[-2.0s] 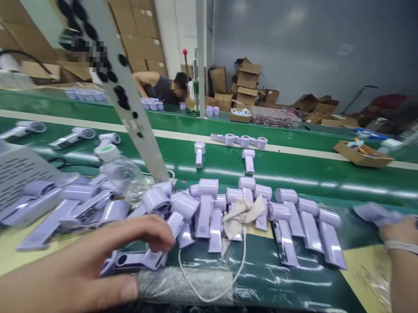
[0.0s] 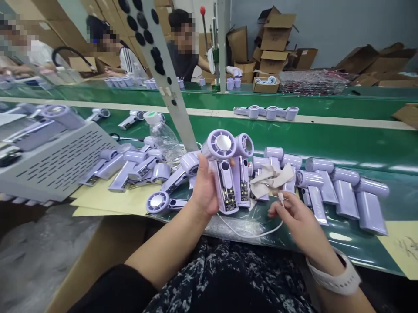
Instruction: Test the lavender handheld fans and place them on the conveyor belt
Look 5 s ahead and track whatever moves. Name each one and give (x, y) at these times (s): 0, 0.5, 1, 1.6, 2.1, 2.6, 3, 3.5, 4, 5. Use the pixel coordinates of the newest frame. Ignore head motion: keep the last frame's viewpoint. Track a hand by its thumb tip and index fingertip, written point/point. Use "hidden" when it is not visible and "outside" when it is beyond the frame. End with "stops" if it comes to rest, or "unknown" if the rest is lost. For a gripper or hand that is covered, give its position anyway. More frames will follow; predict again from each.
lavender handheld fan: (223, 167) (221, 172) (218, 172) (208, 178) (218, 180) (224, 176) (237, 179) (237, 182) (240, 189) (242, 186)
lavender handheld fan: (244, 165) (243, 164) (236, 161) (236, 165) (241, 164) (290, 186) (308, 186) (283, 193) (276, 194) (281, 191)
white charging cable: (255, 237) (235, 254) (236, 259) (233, 255) (234, 254) (249, 238) stops
left hand: (204, 147)/(233, 169) (194, 154)/(229, 173) (188, 167)/(226, 178) (179, 166)/(220, 181) (190, 177)/(232, 184) (236, 185)/(238, 177) (251, 206)/(253, 177) (256, 207)/(251, 185) (254, 209)/(250, 191) (255, 196)/(252, 189)
right hand: (274, 202)/(270, 198) (234, 215)/(231, 235) (235, 212)/(231, 231) (240, 214)/(238, 241) (247, 203)/(241, 225) (276, 203)/(276, 184) (299, 193)/(295, 179) (281, 203)/(270, 191) (272, 208)/(263, 191) (280, 198)/(272, 191)

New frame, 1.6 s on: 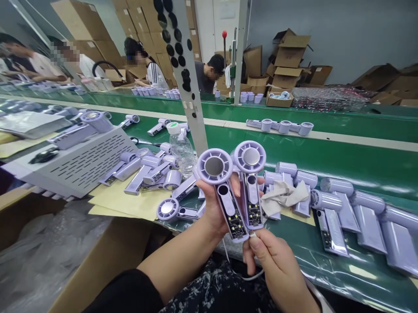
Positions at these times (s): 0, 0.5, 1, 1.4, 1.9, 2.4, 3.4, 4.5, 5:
lavender handheld fan: (222, 190) (232, 193) (238, 189) (251, 193) (251, 197) (254, 204) (254, 201) (253, 236) (254, 220)
lavender handheld fan: (251, 180) (256, 179) (307, 207) (328, 209) (299, 214) (291, 214) (296, 212) (272, 247) (277, 235)
white charging cable: (243, 277) (246, 277) (264, 262) stops
off-white wiping cloth: (285, 197) (285, 197) (285, 197) (285, 197) (285, 197) (285, 197) (285, 197) (283, 204) (304, 185)
left hand: (201, 178)/(236, 196) (211, 191)/(248, 200) (253, 202)/(254, 192) (268, 226)/(269, 194) (273, 227)/(267, 203) (271, 229)/(265, 209) (270, 215)/(266, 206) (252, 203)/(264, 249) (246, 196)/(262, 243)
right hand: (254, 233)/(250, 262) (262, 221)/(254, 244) (293, 225)/(292, 203) (318, 217)/(314, 200) (300, 226)/(286, 210) (289, 230)/(278, 210) (298, 220)/(288, 211) (273, 219)/(262, 181) (297, 180)/(301, 162)

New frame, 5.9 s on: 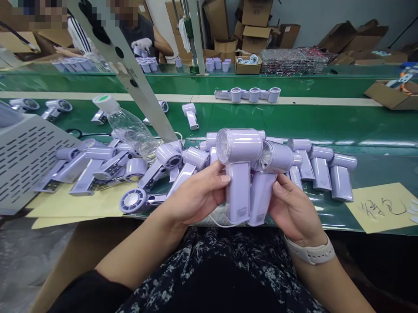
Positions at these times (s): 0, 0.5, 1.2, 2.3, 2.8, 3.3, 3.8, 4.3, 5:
lavender handheld fan: (238, 172) (235, 175) (240, 174) (165, 179) (231, 182) (290, 187) (411, 165) hidden hidden
lavender handheld fan: (268, 178) (266, 180) (278, 177) hidden (311, 194) (388, 168) outside hidden hidden
lavender handheld fan: (213, 143) (213, 143) (213, 143) (213, 143) (213, 143) (213, 143) (221, 148) (186, 125) (188, 151)
lavender handheld fan: (190, 115) (190, 115) (190, 115) (190, 115) (190, 115) (190, 115) (190, 115) (213, 92) (207, 143)
left hand: (235, 176)/(246, 163) (245, 185)/(245, 168) (243, 172)/(240, 162) (160, 128)/(190, 122) (254, 220)/(237, 147) (294, 221)/(277, 157) (227, 163)/(217, 151) (209, 124)/(220, 132) (187, 144)/(219, 155)
right hand: (271, 179)/(264, 170) (270, 171)/(256, 169) (289, 168)/(282, 165) unknown

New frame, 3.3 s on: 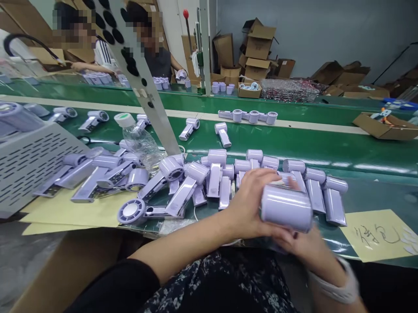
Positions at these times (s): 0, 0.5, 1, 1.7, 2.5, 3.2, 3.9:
lavender handheld fan: (286, 207) (399, 193) hidden hidden hidden hidden hidden
lavender handheld fan: (372, 195) (409, 185) hidden hidden hidden hidden hidden
lavender handheld fan: (216, 170) (222, 165) (197, 149) (199, 172) (182, 173) (186, 177) (222, 186)
lavender handheld fan: (223, 133) (223, 133) (225, 123) (205, 167) (179, 161) (203, 163) (247, 165)
white charging cable: (227, 242) (227, 242) (227, 242) (228, 246) (208, 263) (208, 254) (238, 227)
left hand: (288, 241)/(273, 178) (227, 179)/(218, 167) (214, 146)/(223, 151) (194, 163)/(220, 172) (178, 169)/(213, 178) (170, 177)/(214, 186) (226, 198)/(236, 191)

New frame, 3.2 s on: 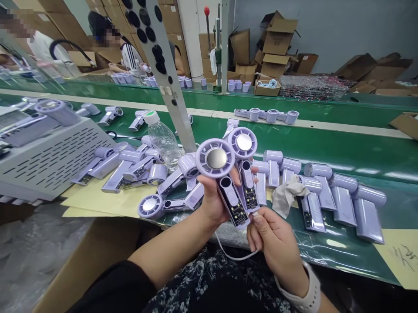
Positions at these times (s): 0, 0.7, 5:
lavender handheld fan: (223, 178) (261, 191) (177, 166)
lavender handheld fan: (245, 165) (286, 169) (291, 108)
lavender handheld fan: (231, 128) (231, 128) (269, 123)
white charging cable: (235, 259) (267, 234) hidden
left hand: (199, 177)/(239, 187) (256, 202)/(262, 195) (166, 155)/(189, 169)
right hand: (254, 211)/(253, 233) (275, 201)/(267, 179) (261, 130)/(265, 126)

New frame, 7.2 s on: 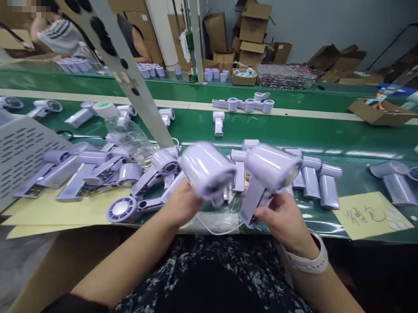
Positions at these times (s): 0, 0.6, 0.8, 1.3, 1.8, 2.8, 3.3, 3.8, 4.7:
lavender handheld fan: (208, 174) (223, 177) (222, 178) (213, 176) (219, 177) (222, 179) (224, 183) (230, 186) (240, 195)
lavender handheld fan: (266, 180) (258, 179) (253, 178) (257, 185) (255, 184) (260, 188) (262, 187) (260, 190) (269, 196)
left hand: (216, 182)/(220, 173) (234, 202)/(228, 187) (232, 200)/(228, 186) (223, 186)/(222, 178) (228, 186)/(226, 186) (232, 199)/(226, 187) (235, 201)/(228, 184) (221, 179)/(223, 181) (242, 200)/(239, 177)
right hand: (248, 199)/(247, 178) (250, 193)/(249, 182) (246, 190)/(244, 184) (251, 193)/(246, 189) (251, 191)/(244, 188) (259, 192)/(257, 181) (267, 188)/(255, 185) (267, 189)/(256, 186) (270, 185)/(263, 175)

